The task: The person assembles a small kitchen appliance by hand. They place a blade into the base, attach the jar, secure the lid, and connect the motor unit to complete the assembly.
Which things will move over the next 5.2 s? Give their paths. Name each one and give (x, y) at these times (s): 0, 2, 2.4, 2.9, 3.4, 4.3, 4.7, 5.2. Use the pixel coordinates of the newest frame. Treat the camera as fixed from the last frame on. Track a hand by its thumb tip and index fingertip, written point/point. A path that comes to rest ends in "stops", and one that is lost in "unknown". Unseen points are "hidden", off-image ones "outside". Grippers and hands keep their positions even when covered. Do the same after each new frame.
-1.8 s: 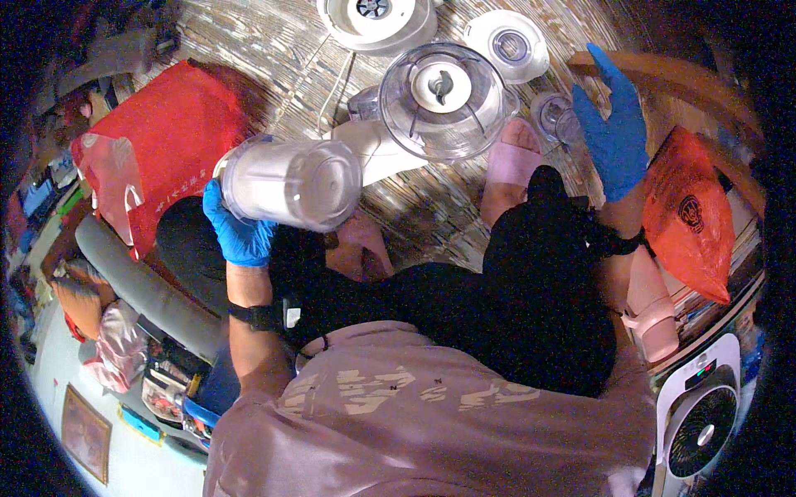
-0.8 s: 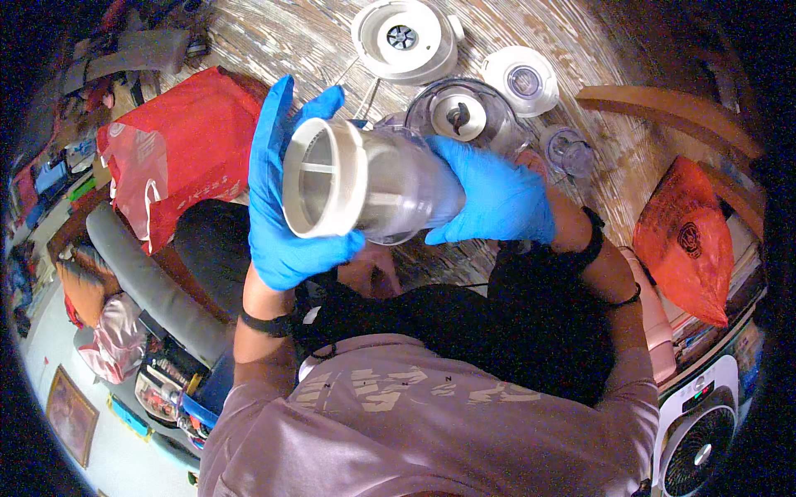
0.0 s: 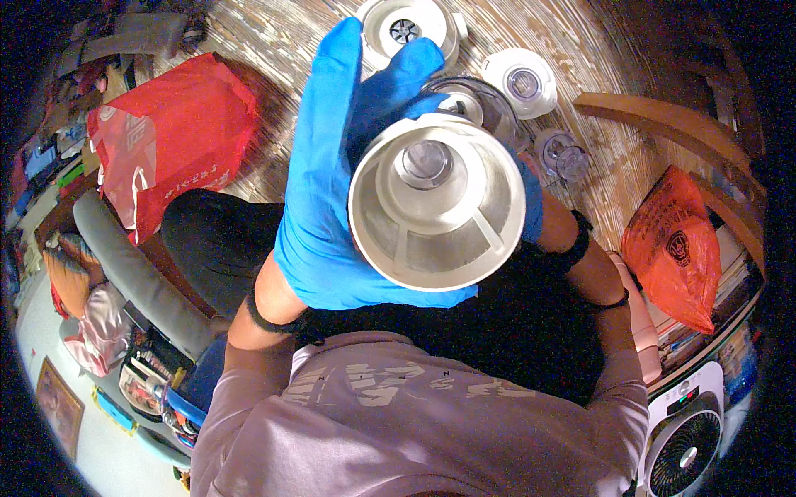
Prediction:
tall clear cup with white mesh filter insert: (434, 196) (367, 140) (367, 155) (358, 159) (389, 200) (378, 149) (370, 150) (368, 142)
left hand: (431, 268)/(369, 104) (285, 115)/(329, 89) (254, 134)/(343, 61) (271, 154)/(330, 43) (327, 312)/(358, 62) (381, 143)/(294, 55) (387, 252)/(328, 34) (404, 233)/(341, 49)
right hand: (469, 145)/(429, 133) (415, 241)/(408, 106) (423, 243)/(401, 143) (410, 268)/(394, 137) (457, 291)/(390, 195) (416, 218)/(431, 107) (396, 223)/(422, 103) (416, 246)/(417, 91)

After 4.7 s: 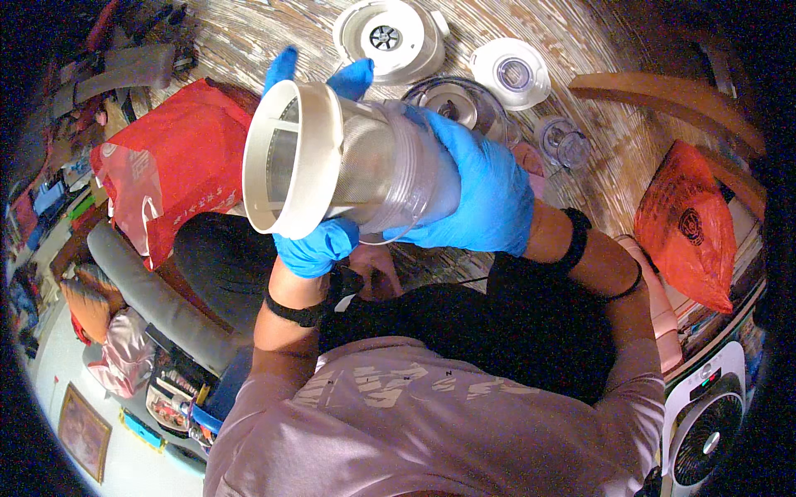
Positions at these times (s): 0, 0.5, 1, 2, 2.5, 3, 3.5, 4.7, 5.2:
tall clear cup with white mesh filter insert: (352, 166) (349, 159) (377, 203) (369, 194) (343, 226) (333, 217) (328, 206) (280, 183) (250, 122)
left hand: (367, 270)/(296, 58) (391, 245)/(311, 71) (410, 286)/(343, 127) (412, 267)/(336, 109) (373, 279)/(313, 146) (357, 307)/(307, 176) (379, 268)/(338, 171) (231, 214)/(237, 146) (173, 155)/(224, 102)
right hand: (392, 233)/(404, 110) (411, 255)/(396, 100) (419, 230)/(396, 106) (411, 236)/(390, 124) (398, 270)/(369, 172) (393, 258)/(370, 164) (388, 258)/(369, 170) (417, 194)/(408, 123) (461, 133)/(465, 84)

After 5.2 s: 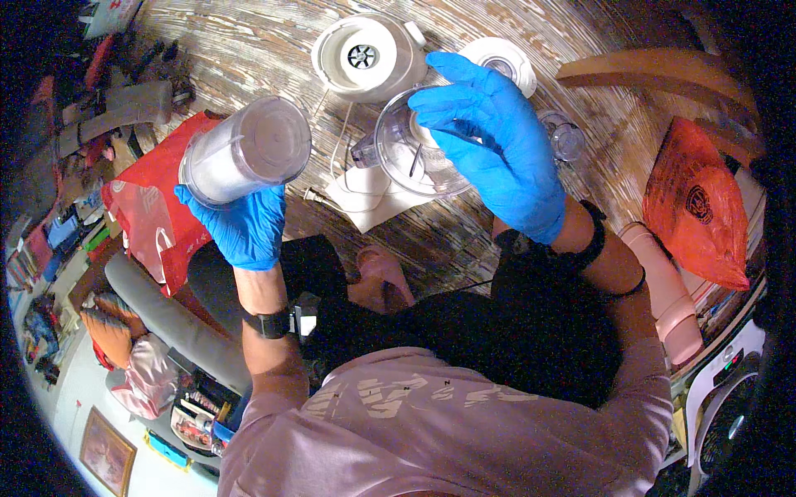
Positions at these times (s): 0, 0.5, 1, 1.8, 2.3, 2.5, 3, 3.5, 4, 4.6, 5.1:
tall clear cup with white mesh filter insert: (245, 153) (253, 162) (276, 167) (339, 167) (257, 108) (289, 76) (336, 45) (347, 55) (320, 52) (233, 180) (275, 174)
small clear grinder cup with white base: (562, 137) (562, 137) (562, 137) (562, 137) (562, 137) (562, 137) (562, 137) (562, 137) (562, 137) (551, 131) (587, 135)
left hand: (176, 190)/(219, 136) (252, 176)/(237, 154) (327, 189)/(264, 135) (359, 232)/(235, 134) (244, 146)/(176, 112) (282, 98)/(213, 53) (353, 58)/outside (341, 84)/outside (331, 69)/outside (167, 222)/(186, 192) (204, 207)/(227, 177)
right hand: (434, 143)/(429, 94) (437, 153)/(416, 89) (416, 182)/(399, 102) (397, 222)/(390, 89) (429, 124)/(473, 10) (455, 101)/(513, 2) (477, 94)/(524, 8) (488, 93)/(533, 19) (602, 66)/(619, 32) (537, 145)/(560, 106) (615, 137)/(596, 115)

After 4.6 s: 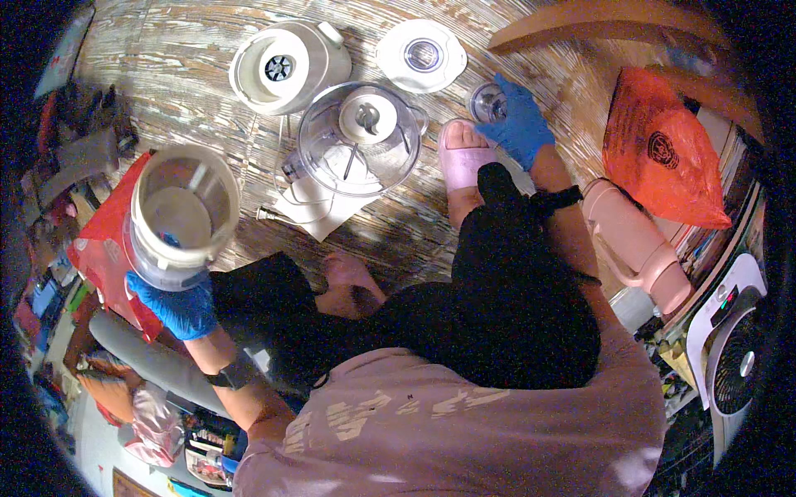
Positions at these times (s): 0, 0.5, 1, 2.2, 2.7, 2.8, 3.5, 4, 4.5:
tall clear cup with white mesh filter insert: (182, 217) (219, 203) (252, 190) (243, 211) (250, 203) (248, 200) (258, 213) (156, 211) (194, 273)
small clear grinder cup with white base: (490, 103) (526, 100) (419, 83) (409, 117) (385, 131) (391, 126) (402, 118) (531, 54) (510, 99)
left hand: (128, 273)/(141, 238) (159, 251)/(175, 216) (170, 231)/(204, 189) (190, 294)/(123, 201) (156, 271)/(150, 185) (177, 278)/(154, 187) (226, 300)/(161, 188) (134, 288)/(149, 232) (169, 270)/(187, 233)
right hand: (479, 120)/(497, 76) (559, 97)/(535, 78) (532, 73)/(470, 10) (470, 60)/(424, 70) (473, 84)/(407, 48) (472, 81)/(410, 53) (454, 74)/(404, 56) (590, 53)/(535, 28) (503, 106)/(527, 66)

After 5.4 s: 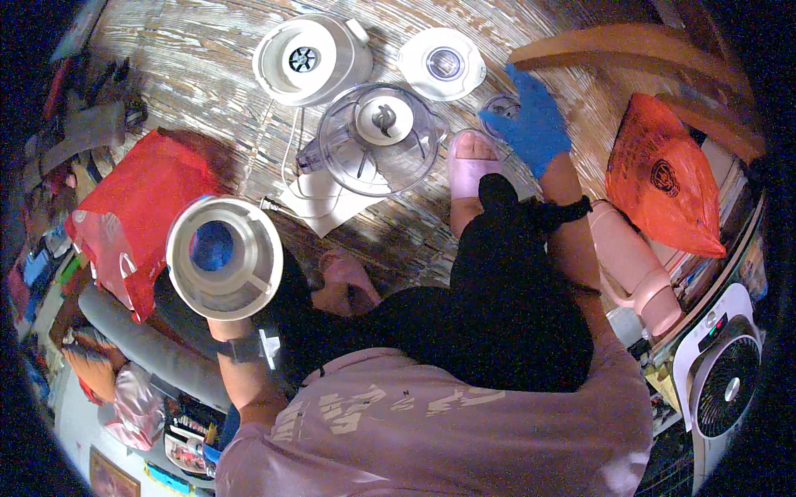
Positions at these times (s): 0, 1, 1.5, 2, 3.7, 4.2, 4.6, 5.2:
tall clear cup with white mesh filter insert: (223, 256) (264, 253) (270, 259) (272, 233) (252, 228) (252, 223) (260, 217) (263, 217)
white blender lid with clear centre cap: (442, 63) (437, 57) (507, 57) (526, 64) (426, 57) stops
left hand: (190, 262)/(212, 229) (190, 246)/(217, 210) (188, 248)/(222, 215) (188, 242)/(224, 205) (182, 271)/(202, 225) (183, 268)/(204, 224) (187, 260)/(209, 218) (187, 257)/(210, 218)
right hand: (484, 115)/(507, 68) (431, 71)/(440, 19) (544, 47)/(504, 33) (496, 69)/(460, 56) (374, 120)/(375, 116) (367, 124)/(368, 121) (383, 124)/(385, 120) (382, 134)/(381, 129)

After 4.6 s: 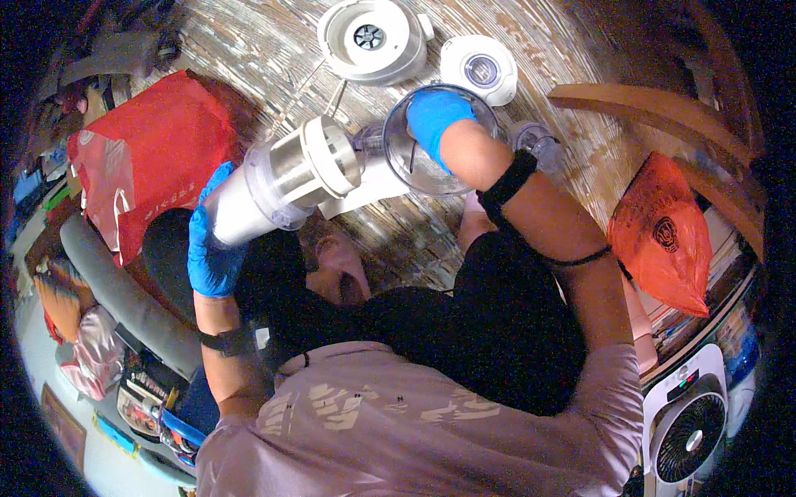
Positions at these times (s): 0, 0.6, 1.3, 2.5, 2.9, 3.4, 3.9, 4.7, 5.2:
tall clear cup with white mesh filter insert: (281, 181) (283, 182) (281, 184) (265, 244) (263, 238) (265, 237) (281, 221) (191, 162) (223, 160)
white blender lid with clear centre cap: (479, 70) (479, 70) (479, 70) (479, 70) (479, 70) (473, 67) (481, 65) (530, 113) (432, 150)
round white blade unit with metal blades: hidden hidden (562, 135) hidden hidden (434, 120) (434, 120) (434, 120) hidden
left hand: (194, 207)/(225, 170) (195, 204)/(226, 170) (196, 204)/(226, 179) (187, 209)/(247, 181) (202, 202)/(252, 181) (201, 202)/(248, 180) (210, 195)/(251, 173) (174, 197)/(209, 160) (184, 188)/(216, 157)
right hand: (419, 122)/(421, 119) (421, 131)/(420, 126) (596, 146)/(595, 116) (422, 144)/(423, 130) (427, 123)/(424, 113) (470, 90)/(476, 29) (467, 81)/(481, 31) (534, 157)/(552, 56) (444, 177)/(402, 117)

